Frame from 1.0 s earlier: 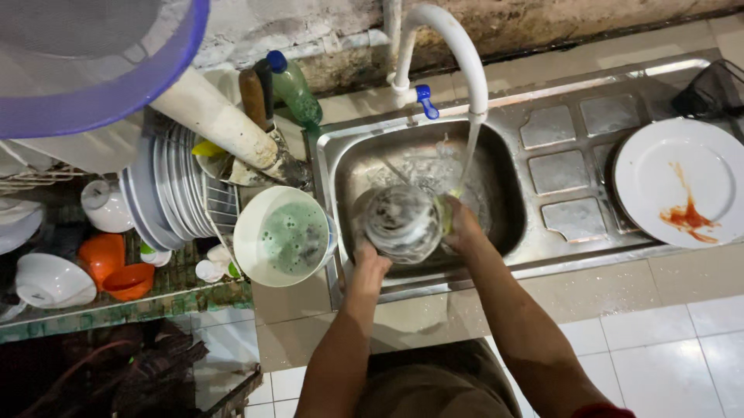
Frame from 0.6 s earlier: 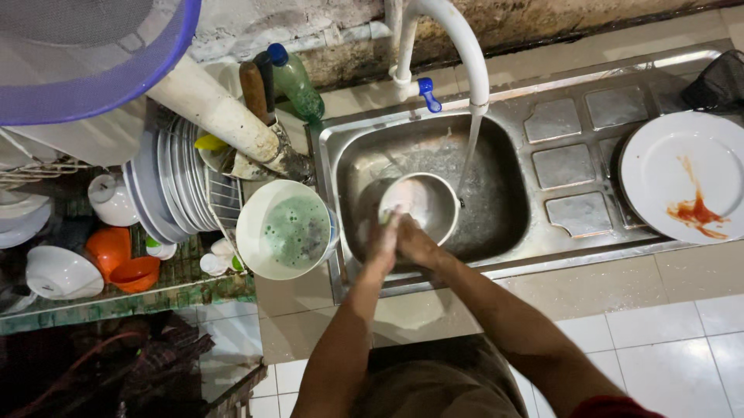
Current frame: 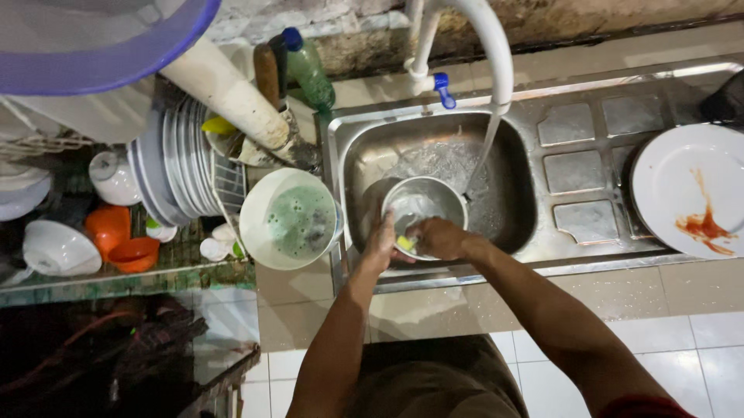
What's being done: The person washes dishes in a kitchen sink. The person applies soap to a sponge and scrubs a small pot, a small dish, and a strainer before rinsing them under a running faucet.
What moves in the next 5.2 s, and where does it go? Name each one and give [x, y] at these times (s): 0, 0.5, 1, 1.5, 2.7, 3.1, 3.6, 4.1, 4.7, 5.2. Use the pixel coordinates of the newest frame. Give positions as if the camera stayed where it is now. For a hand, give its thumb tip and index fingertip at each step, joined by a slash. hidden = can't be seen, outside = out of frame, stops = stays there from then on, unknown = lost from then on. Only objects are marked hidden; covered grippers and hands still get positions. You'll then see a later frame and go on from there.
small steel pot: [424, 216] [406, 210] [435, 203] [466, 201] [446, 198] [453, 188] [479, 181] [478, 198] [465, 176] [467, 195]
yellow and green sponge: [408, 239] [395, 214] [298, 231] stops
left hand: [390, 209]/[394, 210] [379, 216]/[393, 219] [408, 203]/[402, 199] [474, 190]/[464, 181] [426, 180]/[437, 183] [410, 186]/[420, 186] [491, 150]/[486, 145] [471, 152]/[486, 162] [442, 180]/[435, 169] [421, 190]/[436, 192]
right hand: [410, 243]/[404, 231] [390, 223]/[390, 212] [481, 165]/[476, 161] [463, 175]/[452, 170] [428, 185]/[432, 164] [483, 163]/[477, 167] [473, 164]/[469, 162] [496, 155]/[482, 157] [464, 159]/[446, 172] [456, 157]/[461, 152]

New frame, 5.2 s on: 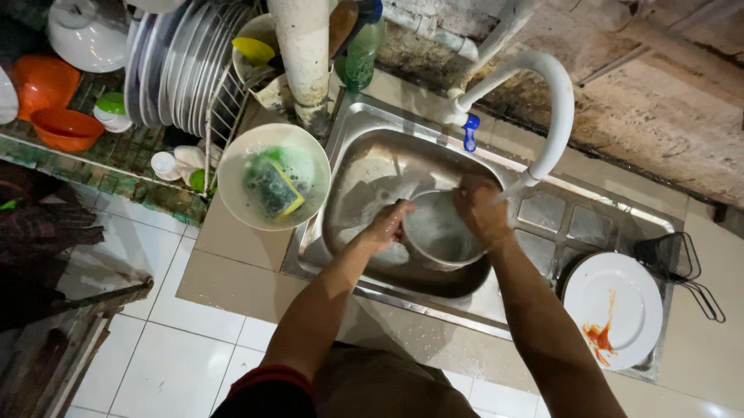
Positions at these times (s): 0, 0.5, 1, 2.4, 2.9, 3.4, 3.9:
left hand: [405, 204]/[416, 212] [442, 197]/[452, 207] [481, 209]/[461, 206] [430, 200]/[434, 200] [430, 192]/[430, 185] [466, 196]/[460, 202] [460, 183]/[458, 186]
right hand: [456, 191]/[461, 190] [462, 212]/[468, 215] [468, 208]/[462, 206] [448, 196]/[442, 207] [444, 199]/[447, 194] [443, 227]/[444, 219] [444, 205]/[449, 207]

